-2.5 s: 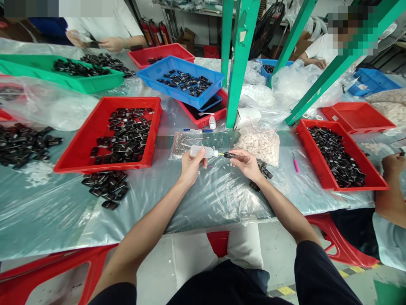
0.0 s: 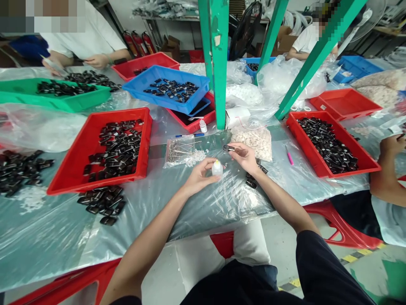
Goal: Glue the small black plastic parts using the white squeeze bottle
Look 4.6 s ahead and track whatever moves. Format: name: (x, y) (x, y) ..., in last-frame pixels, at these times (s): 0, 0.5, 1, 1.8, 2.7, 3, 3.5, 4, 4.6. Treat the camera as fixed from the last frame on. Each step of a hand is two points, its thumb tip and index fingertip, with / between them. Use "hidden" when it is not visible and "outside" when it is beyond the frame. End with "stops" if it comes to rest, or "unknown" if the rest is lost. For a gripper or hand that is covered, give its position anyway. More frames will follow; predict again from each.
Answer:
white squeeze bottle: (217, 169) (224, 182) stops
small black plastic part: (229, 148) (229, 148) (225, 151) (221, 160) (220, 161) (220, 161) (219, 162) (247, 145) (122, 207)
left hand: (221, 177)/(218, 164) (218, 183)/(223, 174) (219, 171)/(222, 169) (216, 161)/(213, 164) (215, 161)/(214, 164) (216, 161)/(213, 163) (216, 161)/(214, 164) (213, 163)/(213, 163) (212, 167)/(214, 169)
right hand: (228, 152)/(227, 146) (229, 152)/(227, 146) (228, 154)/(224, 149) (221, 163)/(218, 159) (221, 164)/(218, 160) (221, 164)/(218, 161) (221, 164)/(218, 160) (239, 154)/(244, 145) (120, 220)/(111, 211)

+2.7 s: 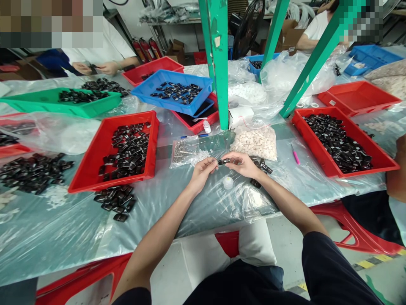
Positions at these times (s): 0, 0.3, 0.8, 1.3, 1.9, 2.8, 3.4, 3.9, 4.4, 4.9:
white squeeze bottle: (228, 182) (228, 182) (228, 182) (228, 182) (228, 182) (228, 182) (228, 181) (222, 173) (205, 156) (203, 156)
small black plastic part: (223, 161) (223, 161) (222, 162) (250, 144) (132, 205) stops
small black plastic part: hidden hidden hidden hidden hidden (256, 184) (265, 174) (221, 141) (226, 142) (225, 146)
left hand: (218, 161)/(217, 164) (219, 161)/(216, 162) (218, 161)/(217, 164) (216, 163)/(217, 163) (215, 167)/(217, 169) (219, 168)/(221, 170) (226, 188)/(233, 176) (225, 176)/(223, 170) (206, 156)/(208, 152) (204, 155)/(202, 151)
right hand: (224, 164)/(221, 160) (224, 164)/(221, 160) (224, 163)/(221, 160) (241, 154)/(246, 144) (130, 217)/(122, 209) (258, 189)/(257, 182) (261, 175)/(260, 169) (223, 142)/(221, 139) (226, 144)/(227, 141) (225, 147)/(227, 146)

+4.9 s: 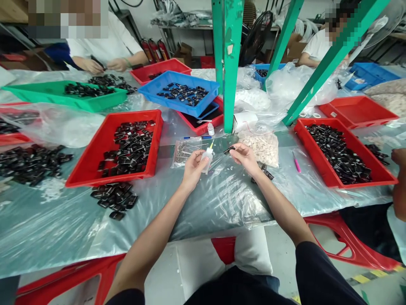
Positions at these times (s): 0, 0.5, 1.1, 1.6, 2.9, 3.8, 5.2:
white squeeze bottle: (207, 158) (206, 157) (206, 157) (204, 158) (199, 159) stops
small black plastic part: (229, 150) (227, 158) (231, 164) (234, 149) (226, 152) (227, 156) (227, 158)
left hand: (208, 157)/(206, 154) (208, 157)/(205, 153) (207, 157)/(206, 153) (200, 152)/(203, 155) (204, 155)/(202, 155) (205, 157)/(205, 156) (204, 159)/(203, 159)
right hand: (230, 151)/(231, 150) (223, 159)/(224, 159) (223, 162)/(232, 169) (230, 149)/(231, 148) (226, 155)/(225, 151) (226, 158)/(223, 155) (227, 159)/(222, 157)

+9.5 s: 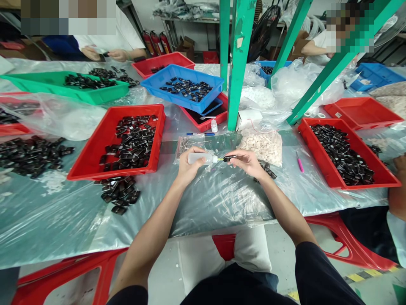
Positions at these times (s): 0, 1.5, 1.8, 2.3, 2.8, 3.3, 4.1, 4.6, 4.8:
white squeeze bottle: (200, 158) (200, 157) (200, 156) (200, 157) (200, 156) (221, 165) (227, 180) stops
small black plastic part: (229, 158) (228, 155) (228, 155) (228, 155) (230, 152) (235, 146) (233, 149) stops
left hand: (206, 158)/(205, 156) (204, 154)/(203, 155) (205, 155)/(203, 155) (205, 155)/(204, 155) (204, 153)/(203, 153) (225, 173)/(223, 162) (215, 166)/(216, 162) (218, 168)/(222, 163) (221, 171)/(234, 166)
right hand: (229, 160)/(225, 157) (230, 158)/(227, 153) (230, 158)/(227, 153) (231, 157)/(228, 153) (231, 155)/(229, 150) (234, 150)/(235, 146) (232, 152)/(233, 147) stops

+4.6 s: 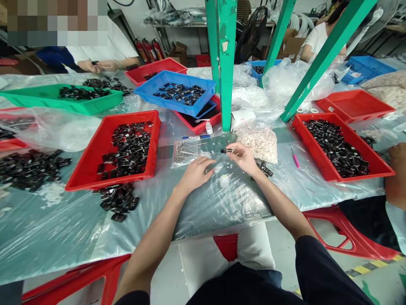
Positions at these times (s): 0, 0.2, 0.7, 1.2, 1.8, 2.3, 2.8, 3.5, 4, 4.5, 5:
small black plastic part: (226, 150) (227, 150) (225, 150) (225, 151) (218, 157) (217, 158) (214, 161) (215, 162) stops
left hand: (215, 169)/(218, 164) (218, 172)/(230, 166) (223, 169)/(225, 170) (211, 159)/(208, 161) (209, 157)/(206, 157) (210, 158)/(207, 157) (212, 161)/(211, 162) (212, 162)/(211, 163) stops
right hand: (226, 153)/(226, 149) (226, 153)/(227, 149) (224, 153)/(226, 149) (222, 155)/(228, 152) (216, 162)/(222, 157) (216, 162)/(220, 158) (217, 162)/(214, 160) stops

